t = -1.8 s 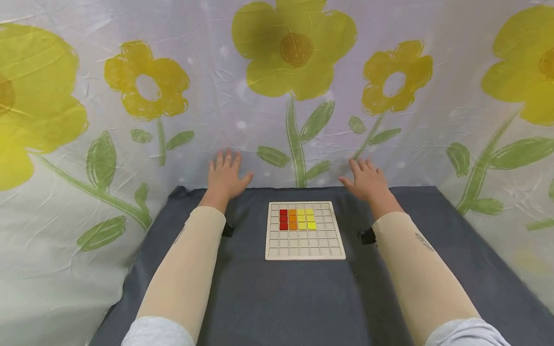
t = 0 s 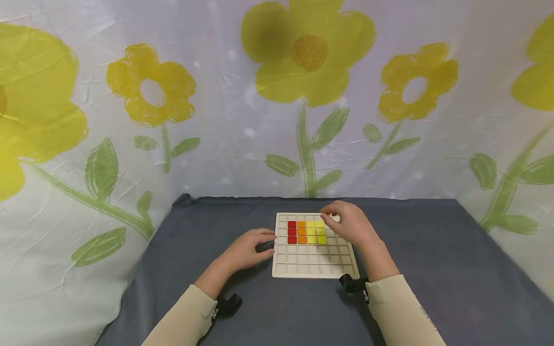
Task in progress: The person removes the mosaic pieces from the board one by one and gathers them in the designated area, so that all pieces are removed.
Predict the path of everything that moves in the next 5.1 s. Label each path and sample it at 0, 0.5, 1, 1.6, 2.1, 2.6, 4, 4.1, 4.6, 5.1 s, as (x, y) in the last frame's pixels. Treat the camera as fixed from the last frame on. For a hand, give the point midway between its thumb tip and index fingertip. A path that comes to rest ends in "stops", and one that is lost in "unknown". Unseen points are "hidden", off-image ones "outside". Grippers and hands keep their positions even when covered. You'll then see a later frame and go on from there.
red square tile: (292, 224) (292, 224) (292, 224) (292, 224) (292, 224) (290, 228) (300, 217) (303, 215) (316, 209) (335, 209)
left hand: (269, 244) (273, 252) (273, 256) stops
right hand: (313, 216) (306, 220) (295, 229) (290, 233) (285, 230) (286, 227) (296, 216) (299, 215) (313, 208) (331, 208)

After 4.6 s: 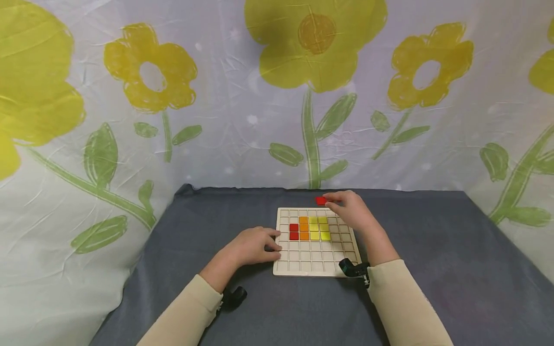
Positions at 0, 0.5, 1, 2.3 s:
red square tile: (321, 200) (340, 200) (354, 207) (357, 220)
right hand: (317, 200) (336, 199) (348, 205) (351, 214)

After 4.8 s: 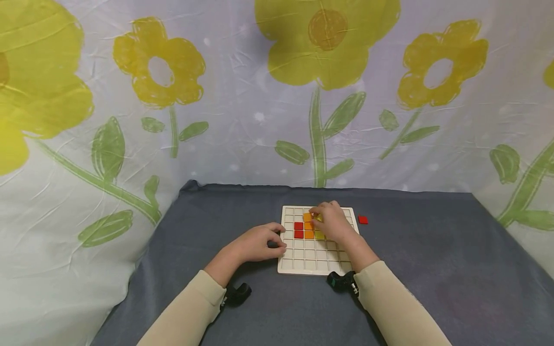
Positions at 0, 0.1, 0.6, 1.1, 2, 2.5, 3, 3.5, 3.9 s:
orange square tile: (308, 217) (308, 216) (308, 217) (312, 207) (350, 196) (369, 201) (378, 213) (375, 219) (375, 220)
right hand: (303, 216) (303, 216) (301, 217) (307, 208) (344, 195) (363, 200) (372, 212) (371, 219) (368, 212)

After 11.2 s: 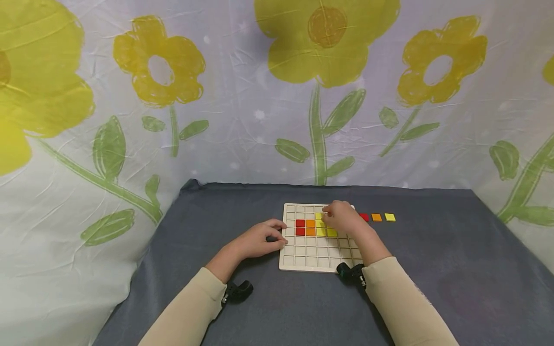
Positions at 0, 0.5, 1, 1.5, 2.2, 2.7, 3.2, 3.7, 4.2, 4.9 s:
yellow square tile: (319, 216) (319, 216) (319, 215) (324, 205) (352, 195) (374, 195) (393, 201) (406, 213) (405, 217) (405, 218)
right hand: (315, 217) (314, 217) (313, 214) (319, 206) (346, 195) (367, 195) (387, 201) (400, 213) (401, 216) (384, 192)

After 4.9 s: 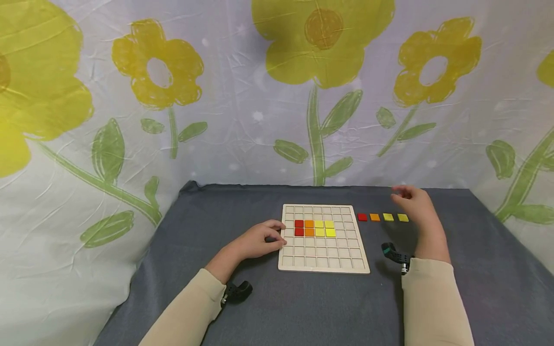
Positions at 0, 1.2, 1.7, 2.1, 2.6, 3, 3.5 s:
right hand: (382, 192) (318, 197) (298, 213) (296, 222) (294, 221) (292, 221) (294, 217)

